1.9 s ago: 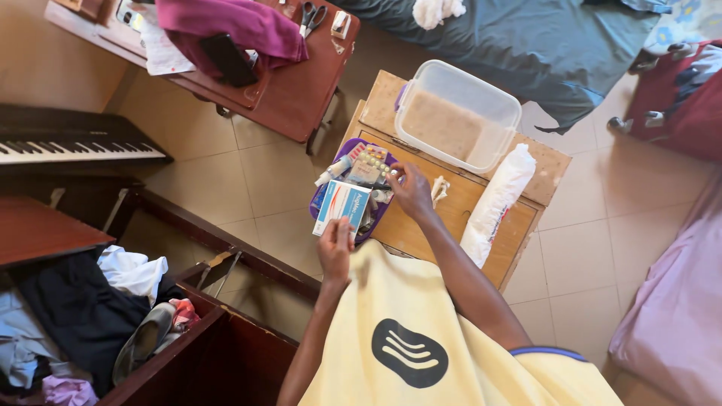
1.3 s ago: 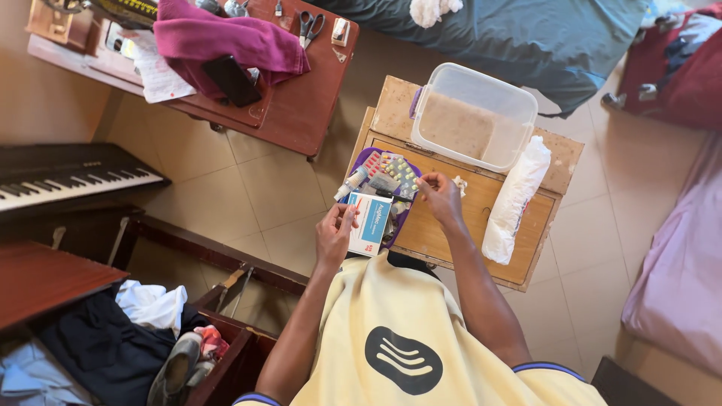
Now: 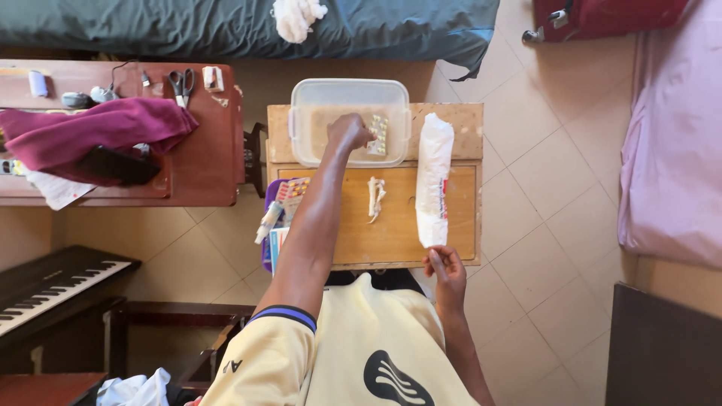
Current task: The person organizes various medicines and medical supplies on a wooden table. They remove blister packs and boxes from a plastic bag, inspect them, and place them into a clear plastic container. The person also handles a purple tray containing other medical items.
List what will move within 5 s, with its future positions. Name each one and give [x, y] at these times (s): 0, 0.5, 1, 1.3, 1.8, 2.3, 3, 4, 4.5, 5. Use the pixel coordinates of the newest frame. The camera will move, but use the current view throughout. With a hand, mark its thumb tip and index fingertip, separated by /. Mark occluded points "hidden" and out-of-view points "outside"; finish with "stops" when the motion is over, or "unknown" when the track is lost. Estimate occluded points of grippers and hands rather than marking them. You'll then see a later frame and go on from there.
blister pack of red-yellow capsules: [297, 187] [297, 187] [297, 187] [297, 187] [297, 187] [304, 183] [337, 219] [346, 162] [376, 132] [369, 138]
left hand: [372, 139]/[361, 139] [362, 134]/[360, 135] [381, 153]/[370, 137] [370, 132]/[358, 130] [254, 261]/[267, 267] [268, 248]/[280, 253] [324, 213]/[340, 214] [360, 164]/[348, 155] [322, 229]/[320, 219] [282, 273]/[281, 266]
right hand: [432, 253]/[431, 250] [471, 230]/[470, 227] [468, 230]/[466, 228] [464, 228]/[464, 225] [317, 190]/[315, 174] [307, 189]/[314, 182] [348, 236]/[352, 235] [352, 161]/[343, 149] [379, 123]/[373, 129] [375, 132]/[363, 136]

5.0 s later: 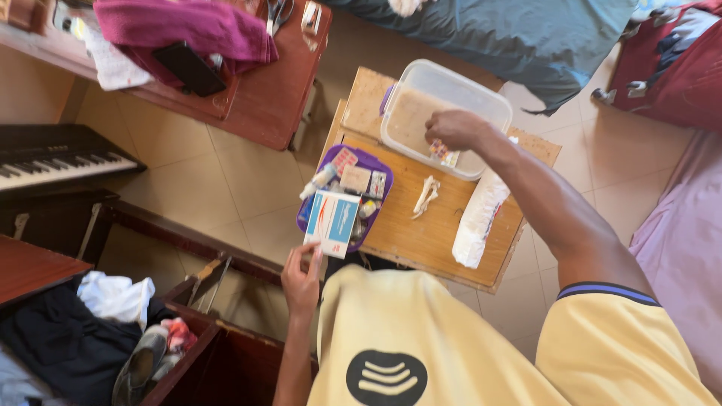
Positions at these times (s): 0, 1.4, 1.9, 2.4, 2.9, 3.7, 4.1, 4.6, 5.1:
blister pack of red-yellow capsules: [439, 148] [443, 154] [455, 153] stops
narrow blister pack of yellow tablets: [377, 184] [377, 184] [377, 184] [383, 188] [395, 205] [435, 206] [456, 129] [454, 143] [449, 150]
left hand: [319, 251]/[318, 243] [319, 252]/[319, 245] [318, 246]/[318, 240] [328, 230]/[329, 226] [382, 205]/[393, 202] [415, 223]/[416, 211] [312, 234]/[320, 228] [296, 237]/[303, 234] [292, 239]/[299, 236]
right hand: [445, 143]/[432, 143] [447, 147]/[437, 145] [408, 173]/[403, 171] [379, 186]/[386, 180] [389, 231]/[393, 235] [449, 197]/[450, 183] [467, 114]/[463, 108] [467, 129]/[463, 126] [450, 142]/[440, 142]

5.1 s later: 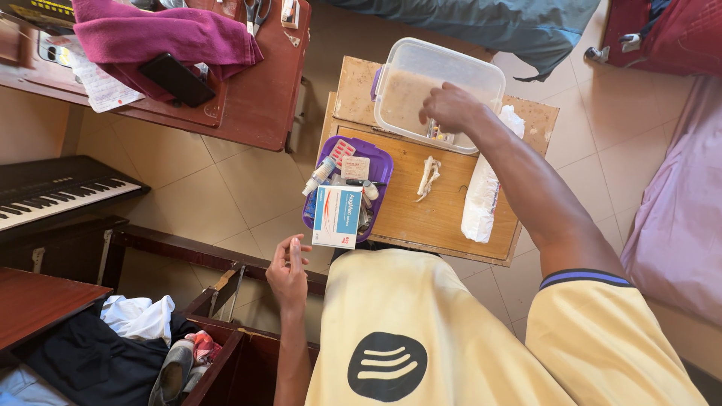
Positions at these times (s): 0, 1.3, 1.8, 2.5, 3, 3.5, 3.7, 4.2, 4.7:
blister pack of red-yellow capsules: [354, 168] [355, 171] [372, 195] [404, 217] [404, 212] [406, 214] [406, 214] [454, 103] [446, 121]
left hand: [295, 241]/[302, 236] [311, 236]/[314, 229] [343, 210]/[356, 208] [391, 210]/[393, 218] [386, 210]/[391, 210] [387, 210]/[392, 209] [388, 208]/[392, 209] [397, 236]/[393, 224] [334, 252]/[335, 247]
right hand: [441, 123]/[431, 124] [355, 172]/[359, 155] [387, 206]/[388, 208] [426, 213]/[424, 190] [420, 214]/[426, 191] [426, 219]/[428, 191] [425, 221]/[428, 191] [457, 89]/[450, 78] [454, 115]/[434, 101]

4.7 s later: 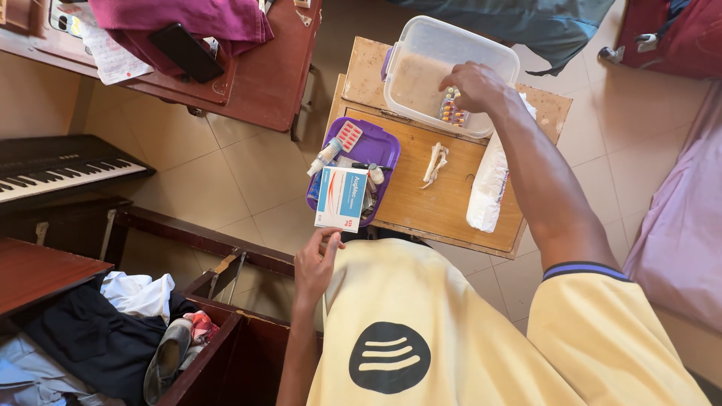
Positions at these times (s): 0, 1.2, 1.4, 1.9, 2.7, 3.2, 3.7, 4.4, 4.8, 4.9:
blister pack of red-yellow capsules: hidden hidden hidden hidden [447, 125] [447, 127] [444, 73] [406, 110] [434, 112] [449, 114]
narrow blister pack of yellow tablets: hidden hidden hidden hidden [520, 85] [516, 77] [450, 113] [450, 130] [468, 110] [468, 110]
blister pack of red-yellow capsules: [453, 108] [451, 117] [454, 124] [455, 111] [451, 122] [453, 125] [456, 68] [415, 107] [444, 107] [462, 107]
left hand: [338, 236]/[340, 232] [452, 121]/[439, 119] [450, 121]/[440, 118] [434, 127]/[430, 119] [438, 131]/[443, 111] [438, 132]/[442, 114] [428, 97]/[425, 80] [406, 136]/[395, 116] [441, 126]/[426, 114] [446, 120]/[436, 114]
right hand: [461, 105]/[442, 92] [456, 108]/[449, 104] [456, 112]/[452, 107] [471, 95]/[468, 95] [540, 85]/[541, 82] [532, 74]/[534, 69] [466, 96]/[460, 97] [445, 110]/[436, 104] [444, 129]/[442, 117] [452, 130]/[454, 121]

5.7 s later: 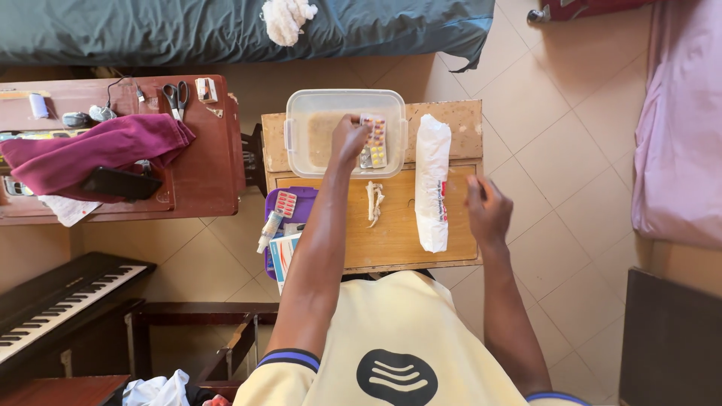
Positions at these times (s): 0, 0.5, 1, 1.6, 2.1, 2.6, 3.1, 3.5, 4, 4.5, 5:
blister pack of red-yellow capsules: [373, 129] [374, 144] [366, 140] stops
blister pack of red pills: [285, 204] [285, 204] [285, 204] [285, 204] [285, 204] [275, 200] [291, 195] [283, 207] [321, 244] [336, 250] [361, 103]
left hand: [370, 125]/[366, 122] [364, 143]/[364, 142] [351, 133]/[348, 128] [347, 126]/[345, 119] [248, 278]/[253, 269] [266, 298]/[262, 290] [268, 273]/[264, 266] [269, 272]/[270, 264] [306, 240]/[310, 238] [316, 244]/[325, 244] [304, 244]/[310, 237]
right hand: [469, 178]/[466, 180] [471, 235]/[469, 236] [478, 228]/[475, 227] [473, 230]/[471, 231] [347, 217]/[357, 213] [287, 192]/[272, 186] [303, 192]/[290, 179] [287, 216]/[293, 204] [333, 243]/[325, 248] [352, 233]/[348, 232] [372, 102]/[375, 91]

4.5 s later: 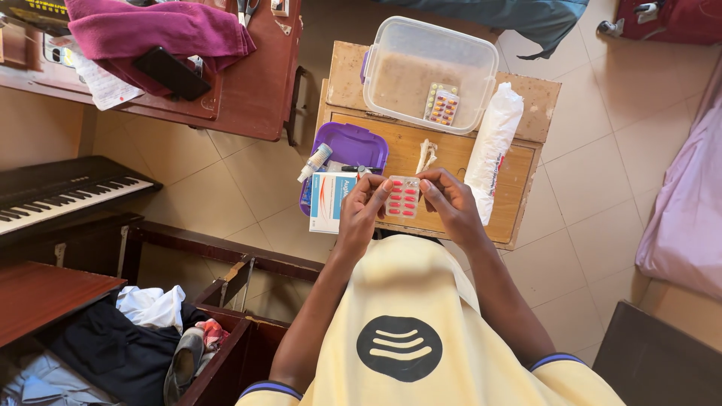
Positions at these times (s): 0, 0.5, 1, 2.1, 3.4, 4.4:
blister pack of red pills: [403, 196] [459, 60] [445, 104] stops
blue and white medicine box: [329, 202] [329, 202] [329, 202] [336, 190] [362, 201] [372, 192]
left hand: [388, 183]/[392, 189] [374, 182]/[378, 178] [298, 220]/[304, 217] [358, 214]/[314, 178] [366, 228]/[326, 185] [377, 228]/[343, 166]
right hand: [424, 183]/[416, 183] [473, 60]/[479, 51] [457, 88]/[457, 85] [373, 189]/[376, 164] [397, 179]/[373, 169] [422, 188]/[401, 181]

